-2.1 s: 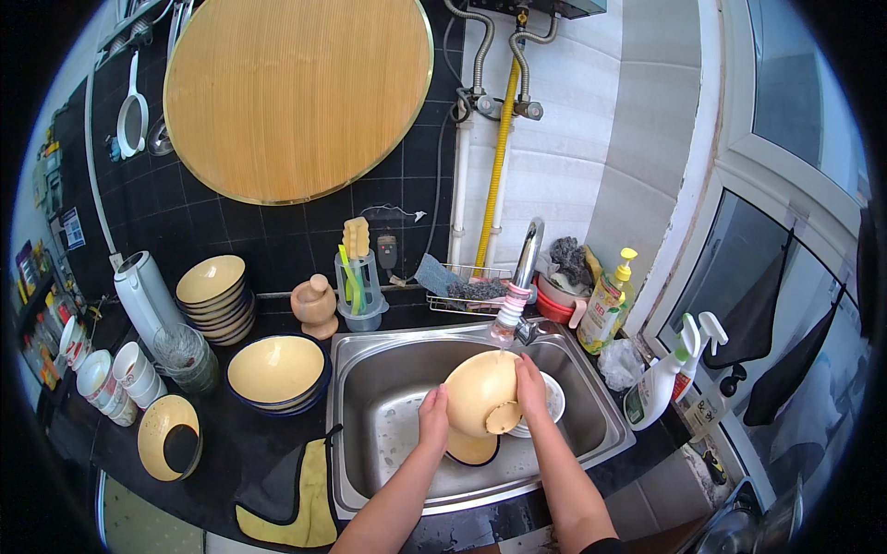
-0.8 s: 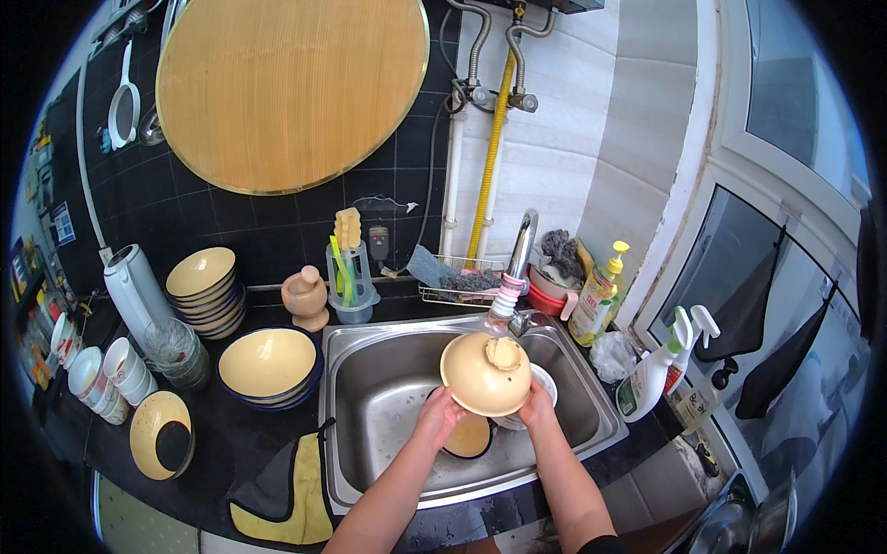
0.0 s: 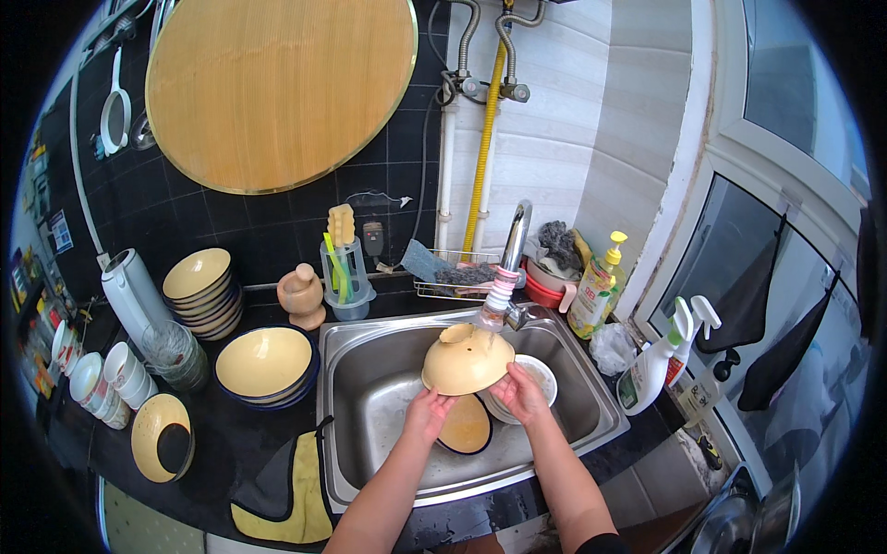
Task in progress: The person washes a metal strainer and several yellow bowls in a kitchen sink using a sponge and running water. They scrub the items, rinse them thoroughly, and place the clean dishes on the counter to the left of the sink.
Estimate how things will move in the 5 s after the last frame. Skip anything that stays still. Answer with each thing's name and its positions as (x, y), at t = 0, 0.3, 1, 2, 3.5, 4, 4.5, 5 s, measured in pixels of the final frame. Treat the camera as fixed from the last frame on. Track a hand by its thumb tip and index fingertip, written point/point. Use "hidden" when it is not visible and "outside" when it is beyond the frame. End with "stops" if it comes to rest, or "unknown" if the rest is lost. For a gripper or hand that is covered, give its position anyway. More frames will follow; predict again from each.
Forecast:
yellow bowl with blue rim: (467, 361) (474, 359) (473, 369) (446, 366) (471, 366) (463, 364) (474, 359) (462, 385)
left hand: (436, 386)/(441, 377) (445, 386)/(448, 375) (454, 406)/(463, 405) (432, 392)/(420, 378) (445, 397)/(432, 367) (476, 415)/(463, 384) (451, 392)/(425, 369) (419, 394)/(416, 373)
right hand: (511, 365)/(499, 357) (521, 364)/(509, 358) (522, 364)/(508, 358) (452, 413)/(447, 402) (485, 383)/(505, 369) (505, 372)/(504, 364) (515, 372)/(513, 362) (501, 375)/(501, 365)

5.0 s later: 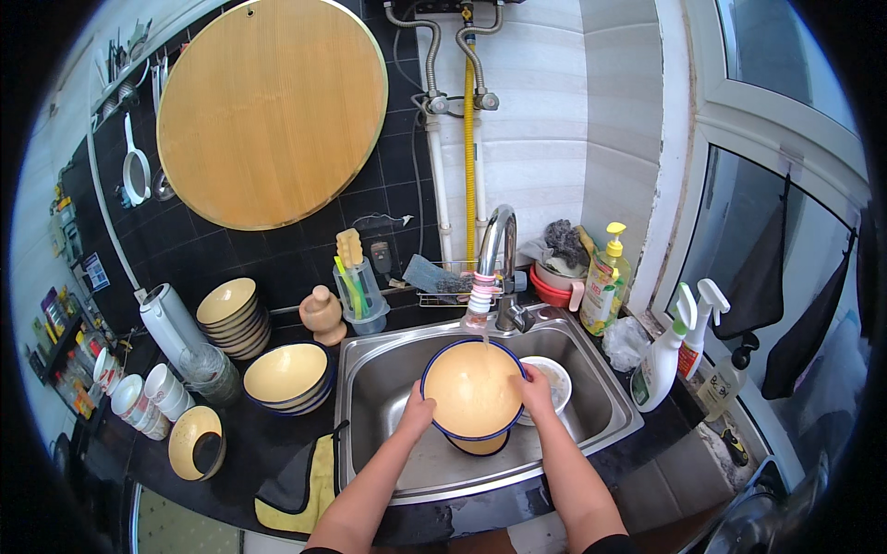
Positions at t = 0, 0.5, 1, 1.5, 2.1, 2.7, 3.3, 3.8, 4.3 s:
yellow bowl with blue rim: (474, 389) (475, 400) (465, 391) (476, 383) (485, 395) (434, 390) (399, 387) (390, 385) (358, 370)
left hand: (432, 400)/(430, 380) (433, 404)/(445, 414) (430, 373)/(433, 388) (432, 379)/(444, 385) (447, 384)/(451, 392) (395, 395)/(400, 365) (353, 400)/(356, 369) (345, 398)/(346, 368) (314, 359)/(313, 347)
right hand: (511, 377)/(512, 368) (522, 369)/(518, 376) (505, 387)/(502, 394) (518, 376)/(519, 371) (525, 393)/(525, 397) (487, 391)/(487, 390) (467, 387)/(469, 382) (462, 387)/(465, 382) (441, 361)/(440, 361)

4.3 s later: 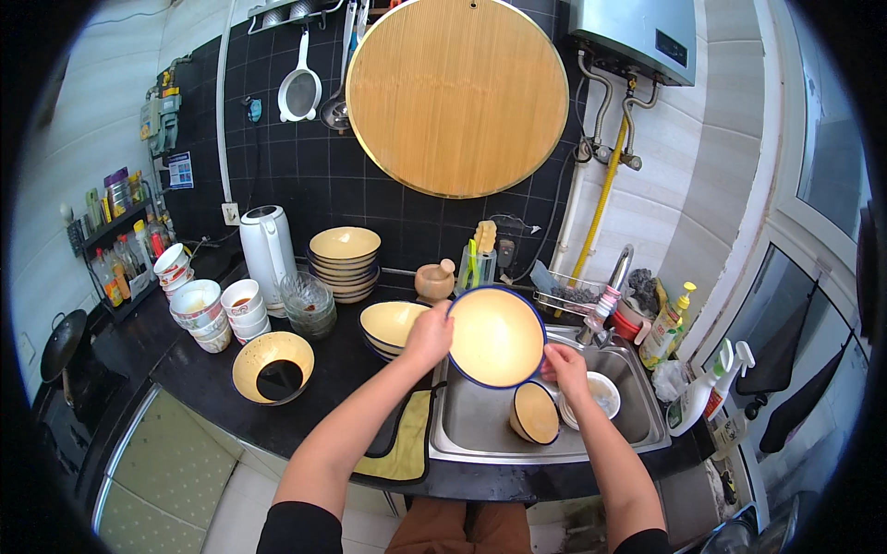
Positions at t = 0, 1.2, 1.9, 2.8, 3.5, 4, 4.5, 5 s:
yellow bowl with blue rim: (495, 337) (409, 319) stops
yellow bowl with blue rim: (534, 413) (526, 410) (575, 388) (555, 375) (551, 373) (561, 379) (562, 375) (550, 375)
left hand: (450, 318)/(450, 308) (379, 288)/(368, 267) (528, 377)/(525, 382) (514, 370)/(526, 370) (514, 373)/(525, 373) (547, 383)/(532, 369) (553, 364)/(534, 346) (529, 382)/(520, 371)
right hand: (547, 349)/(543, 350) (520, 416)/(526, 417) (615, 382)/(603, 377) (589, 352)/(584, 357) (584, 370)/(575, 376) (593, 389)/(582, 383) (588, 384)/(577, 377) (576, 375)/(566, 370)

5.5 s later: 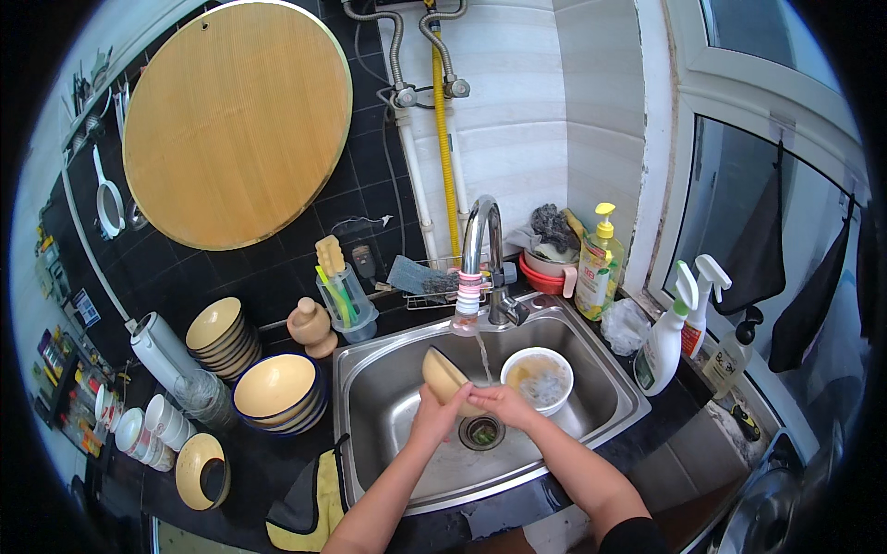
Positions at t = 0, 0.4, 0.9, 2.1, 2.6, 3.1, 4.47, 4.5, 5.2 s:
yellow bowl with blue rim: (452, 382) (463, 384) (464, 377) (468, 395) (458, 393) (464, 396) (375, 372) (375, 372) (276, 361)
left hand: (463, 388)/(438, 391) (439, 409)/(438, 393) (446, 409)/(435, 386) (438, 389)/(434, 396) (417, 396)/(423, 403) (425, 403)/(425, 371) (323, 411)/(311, 377) (325, 410)/(311, 375) (246, 384)/(249, 380)
right hand: (472, 400)/(464, 390) (475, 410)/(472, 397) (485, 400)/(492, 368) (502, 407)/(505, 411) (499, 387)/(504, 393) (492, 400)/(493, 398) (443, 362)/(453, 356) (443, 363)/(453, 358) (313, 363)/(322, 349)

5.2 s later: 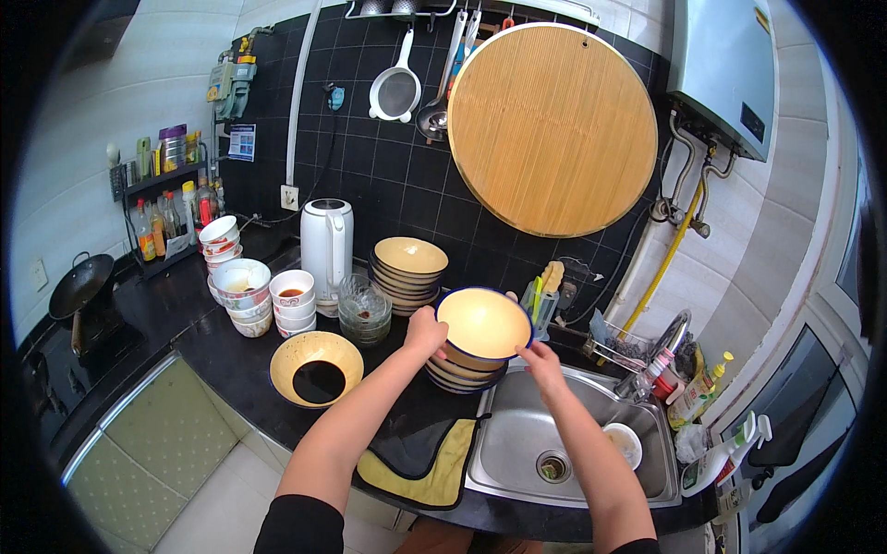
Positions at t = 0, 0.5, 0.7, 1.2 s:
yellow bowl with blue rim: (482, 327) (470, 341) (463, 334) (453, 319)
stack of yellow bowls with blue rims: (463, 373) (465, 365) (459, 358) (450, 342)
left hand: (442, 327)/(443, 325) (446, 335)/(421, 340) (437, 332)/(420, 344) (428, 314)/(411, 330)
right hand: (517, 348)/(520, 340) (500, 359)/(497, 369) (499, 352)/(493, 359) (487, 333)/(484, 345)

